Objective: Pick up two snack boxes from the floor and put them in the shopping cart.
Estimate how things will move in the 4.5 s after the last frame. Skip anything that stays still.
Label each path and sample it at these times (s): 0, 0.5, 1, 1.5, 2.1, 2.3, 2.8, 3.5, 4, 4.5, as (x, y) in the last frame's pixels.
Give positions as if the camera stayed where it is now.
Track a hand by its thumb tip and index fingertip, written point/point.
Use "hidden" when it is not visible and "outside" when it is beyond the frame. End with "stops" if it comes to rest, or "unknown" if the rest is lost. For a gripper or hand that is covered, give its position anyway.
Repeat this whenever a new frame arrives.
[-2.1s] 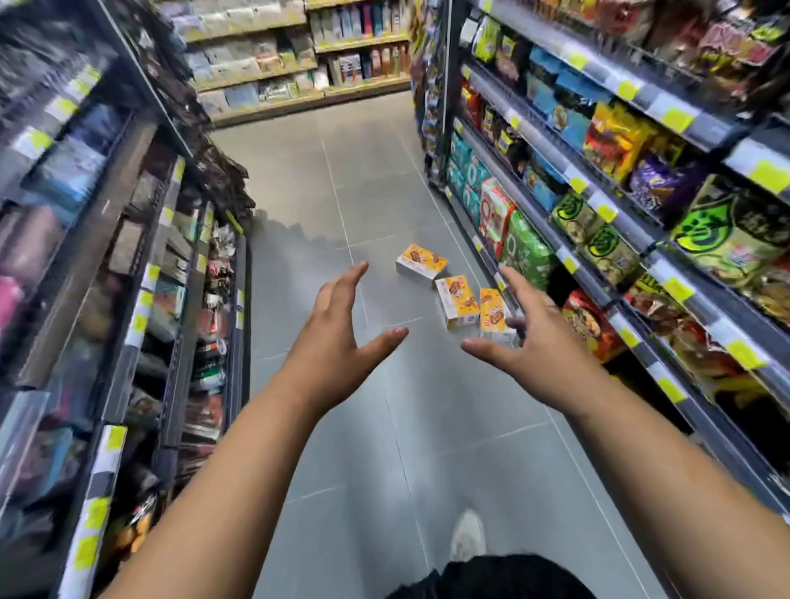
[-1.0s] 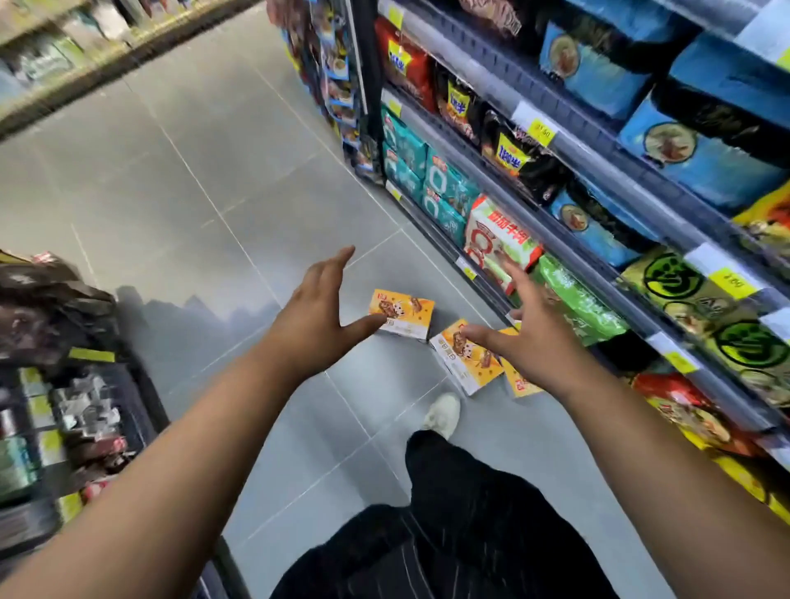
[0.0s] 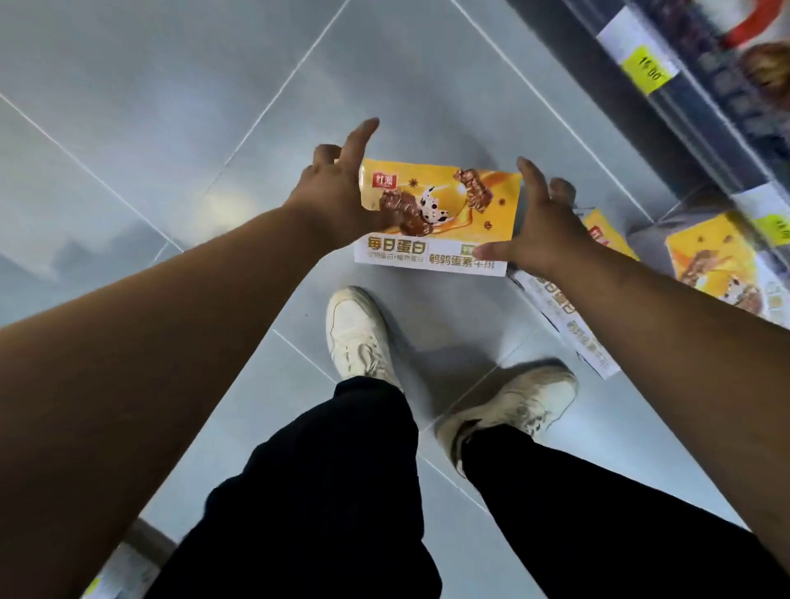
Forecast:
yellow and white snack box: (437, 217) (438, 218) (431, 152) hidden hidden hidden hidden hidden hidden hidden
left hand: (401, 223)/(371, 122) (397, 245)/(374, 157) (378, 183)/outside unknown
right hand: (474, 257)/(526, 158) (456, 248)/(506, 161) (501, 222)/(635, 8) unknown

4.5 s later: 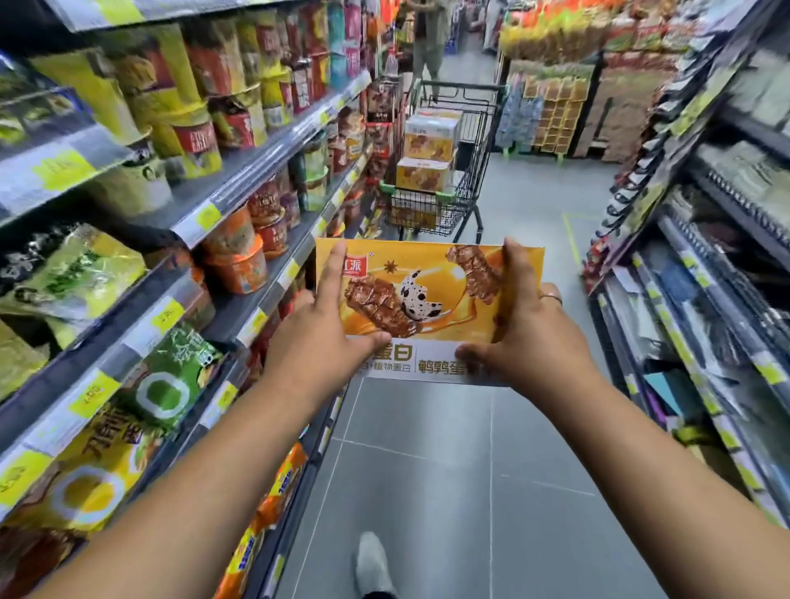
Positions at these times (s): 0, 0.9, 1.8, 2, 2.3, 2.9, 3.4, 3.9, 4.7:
yellow and white snack box: (427, 311) (450, 102) (431, 87) (431, 93) (430, 102) (424, 110) (422, 89) (440, 93) hidden
left hand: (391, 326)/(336, 229) (430, 148)/(408, 100) (417, 119)/(404, 86) (418, 120)/(406, 98) (417, 126)/(406, 113) (414, 134)/(404, 126) (446, 118)/(442, 102) (510, 114)/(520, 93) (653, 147)/(693, 118)
right hand: (456, 340)/(509, 230) (459, 150)/(479, 104) (444, 120)/(453, 96) (446, 121)/(452, 103) (446, 127)/(450, 116) (439, 136)/(442, 130) (452, 125)/(464, 115) (516, 119)/(541, 106) (658, 151)/(710, 140)

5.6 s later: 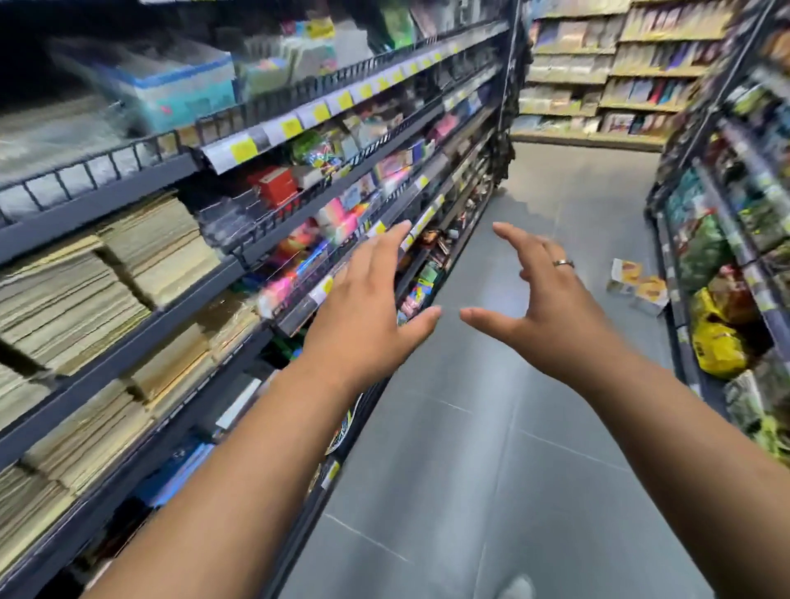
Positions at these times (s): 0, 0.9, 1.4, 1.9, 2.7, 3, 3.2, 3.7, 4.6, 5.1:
yellow and white snack box: (625, 277) (625, 277) (625, 277) (625, 277) (625, 277) (625, 277) (625, 277) (625, 277) (629, 279) (636, 259)
left hand: (452, 299)/(419, 211) (687, 168)/(681, 121) (686, 141)/(690, 106) (697, 128)/(698, 101) (666, 120)/(676, 105) (676, 133)/(692, 121) (681, 140)/(698, 130) (674, 179)/(695, 174) (623, 262)/(644, 266) (628, 245)/(648, 247)
right hand: (467, 310)/(497, 218) (706, 179)/(743, 138) (709, 146)/(746, 121) (714, 135)/(738, 120) (682, 128)/(706, 123) (689, 140)/(715, 139) (694, 146)/(720, 147) (673, 186)/(697, 193) (622, 271)/(643, 283) (631, 254)/(655, 262)

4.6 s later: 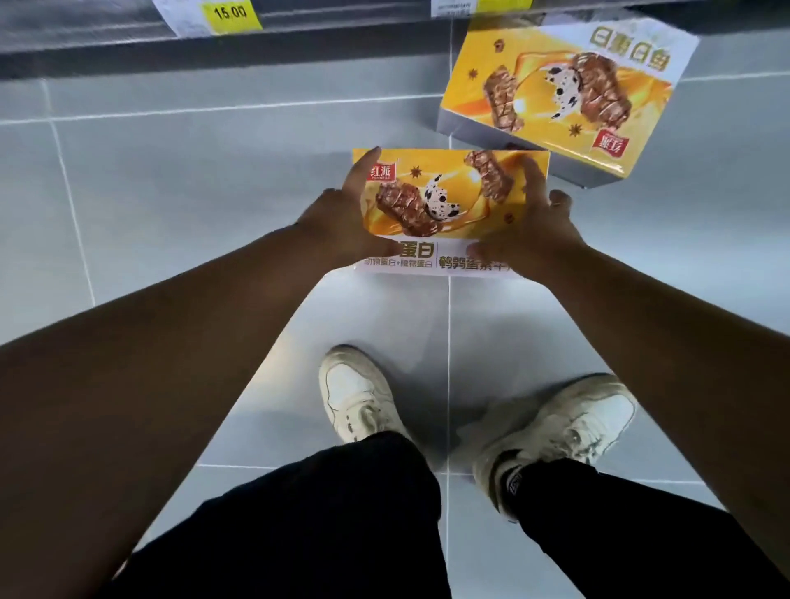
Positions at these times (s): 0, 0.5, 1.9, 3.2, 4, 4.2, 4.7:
left hand: (404, 257)/(378, 155) (400, 294)/(366, 163) unknown
right hand: (470, 256)/(522, 159) (488, 271)/(571, 117) unknown

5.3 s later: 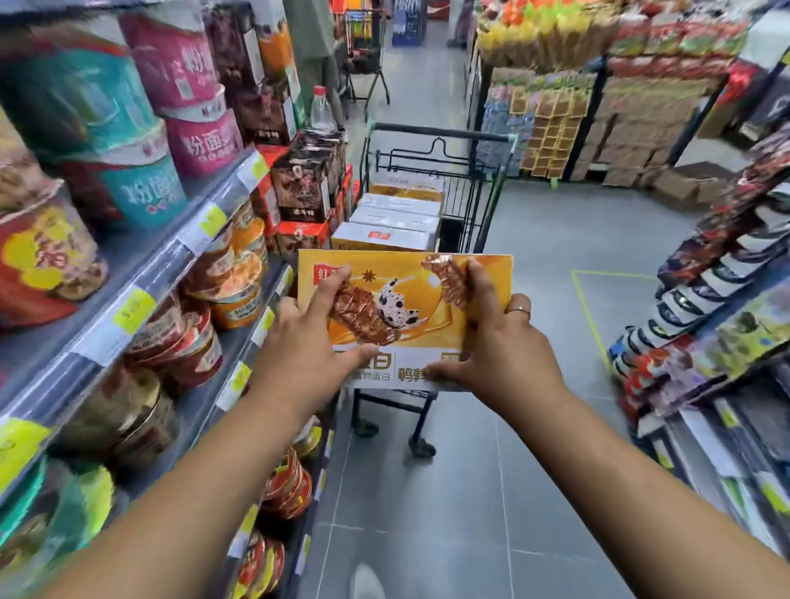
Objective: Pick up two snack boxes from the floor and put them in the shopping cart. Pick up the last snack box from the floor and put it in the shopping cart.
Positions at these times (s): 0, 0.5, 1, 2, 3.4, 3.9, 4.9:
yellow and white snack box: (405, 320) (408, 191) (404, 165) (393, 167) hidden hidden hidden
left hand: (380, 341)/(344, 261) (392, 201)/(372, 151) (391, 172)/(375, 141) (487, 186)/(491, 161) unknown
right hand: (426, 373)/(475, 259) (419, 222)/(452, 153) (413, 185)/(436, 141) (505, 192)/(544, 172) unknown

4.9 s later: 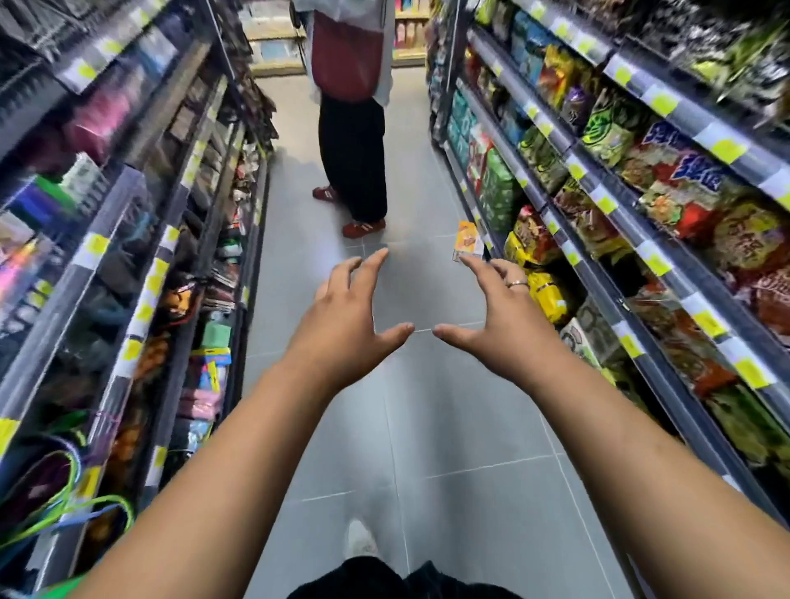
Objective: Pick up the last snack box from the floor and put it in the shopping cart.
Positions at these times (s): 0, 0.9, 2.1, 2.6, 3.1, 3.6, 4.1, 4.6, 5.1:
yellow and white snack box: (468, 241) (468, 241) (468, 241) (471, 240) (458, 231) (462, 181) (482, 104) (499, 79) (544, 92)
left hand: (410, 318)/(382, 241) (481, 137)/(475, 104) (470, 225)/(465, 216) (469, 249)/(459, 236) (456, 239)/(446, 230) (461, 186)/(452, 179) (480, 110)/(470, 102) (483, 86)/(485, 68) (511, 91)/(530, 76)
right hand: (434, 323)/(462, 251) (491, 148)/(513, 126) (469, 232)/(485, 228) (467, 247)/(482, 241) (454, 242)/(470, 232) (460, 189)/(475, 179) (478, 113)/(498, 101) (485, 85)/(515, 76) (513, 98)/(555, 97)

